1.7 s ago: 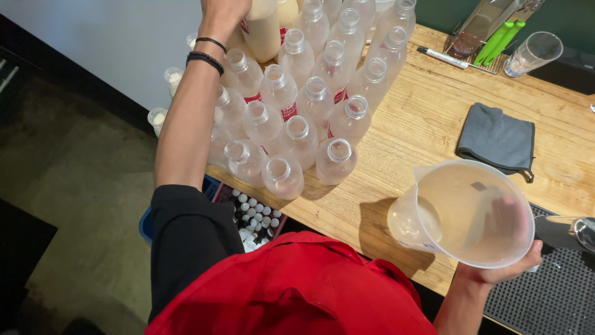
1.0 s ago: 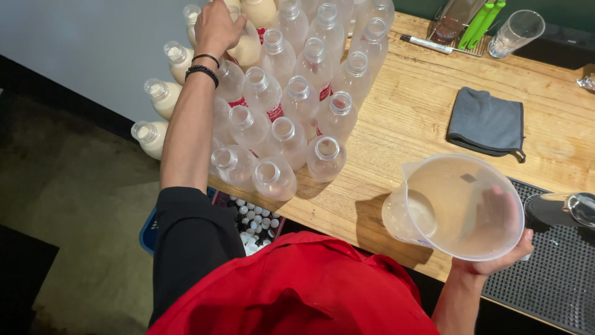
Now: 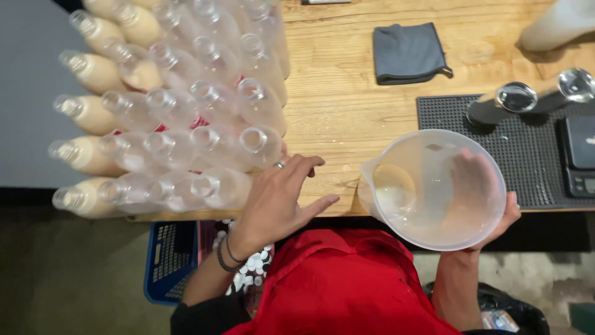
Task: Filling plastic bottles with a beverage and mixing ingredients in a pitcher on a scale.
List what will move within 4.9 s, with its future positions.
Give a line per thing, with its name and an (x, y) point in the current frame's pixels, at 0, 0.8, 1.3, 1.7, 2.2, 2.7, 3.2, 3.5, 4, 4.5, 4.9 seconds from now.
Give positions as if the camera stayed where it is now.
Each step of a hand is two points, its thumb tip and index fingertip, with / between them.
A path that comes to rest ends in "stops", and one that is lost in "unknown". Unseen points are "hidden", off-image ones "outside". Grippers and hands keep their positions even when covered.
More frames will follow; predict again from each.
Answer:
large clear plastic mixing pitcher: (432, 191) outside outside outside outside outside outside stops
left hand: (337, 197)/(322, 164) outside outside outside outside outside outside (592, 182)/(594, 174) outside (588, 173)/(592, 173) (537, 173)/(540, 172)
right hand: (513, 196)/(475, 159) outside outside outside outside outside outside outside outside (594, 167)/outside (512, 121)/(545, 83)

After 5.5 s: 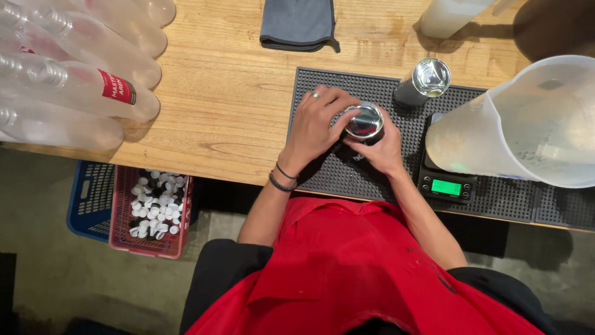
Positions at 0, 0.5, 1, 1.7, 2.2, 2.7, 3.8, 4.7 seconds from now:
silver condensed milk can: (363, 126) (358, 151) (371, 162) (460, 209) outside outside outside outside
left hand: (357, 109)/(359, 103) (373, 129)/(370, 129) (348, 113)/(363, 104) (403, 173)/(407, 164) (507, 222)/(527, 207) (510, 225)/(499, 223) (443, 194)/(429, 163) (395, 159)/(391, 152)
right hand: (344, 142)/(367, 106) (344, 167)/(360, 137) (356, 177)/(375, 142) (436, 222)/(484, 191) (579, 266)/outside outside outside outside

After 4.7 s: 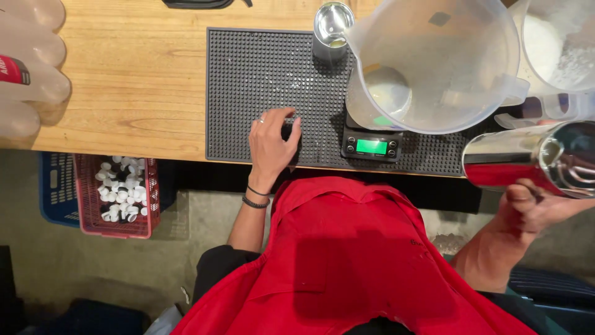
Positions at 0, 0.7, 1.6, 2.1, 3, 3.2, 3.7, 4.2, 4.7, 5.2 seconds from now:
silver condensed milk can: (535, 160) (410, 182) (369, 179) (540, 168) (539, 66) (531, 70) (540, 70) (538, 69) (536, 67) (541, 70)
left hand: (297, 119)/(294, 112) outside outside (304, 95)/(298, 94) (327, 115)/(321, 111) stops
right hand: (515, 185)/(582, 149) (410, 204)/(380, 147) (344, 207)/(394, 143) (508, 187)/(525, 183) (489, 116)/(526, 30) (483, 120)/(512, 42) (492, 129)/(491, 104) (491, 128)/(491, 103) (485, 124)/(482, 100) (504, 129)/(513, 124)

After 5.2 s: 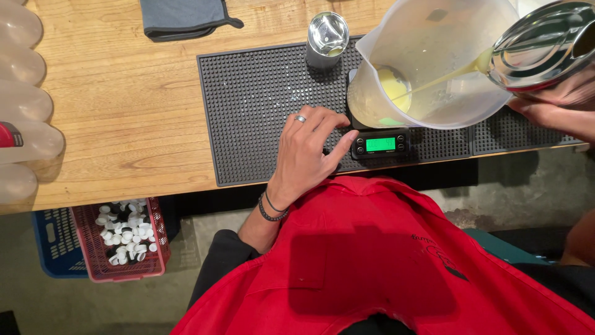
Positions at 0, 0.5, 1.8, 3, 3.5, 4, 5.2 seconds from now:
silver condensed milk can: (547, 49) (550, 47) (552, 47) hidden hidden hidden (239, 56)
left hand: (354, 131)/(344, 127) (355, 132)/(345, 126) (355, 131)/(347, 121) (363, 136)/(355, 123) (362, 136)/(354, 122) (326, 137)/(319, 123) (296, 142)/(300, 136)
right hand: (520, 110)/(526, 103) (522, 107)/(514, 93) (527, 108)/(518, 91) unknown

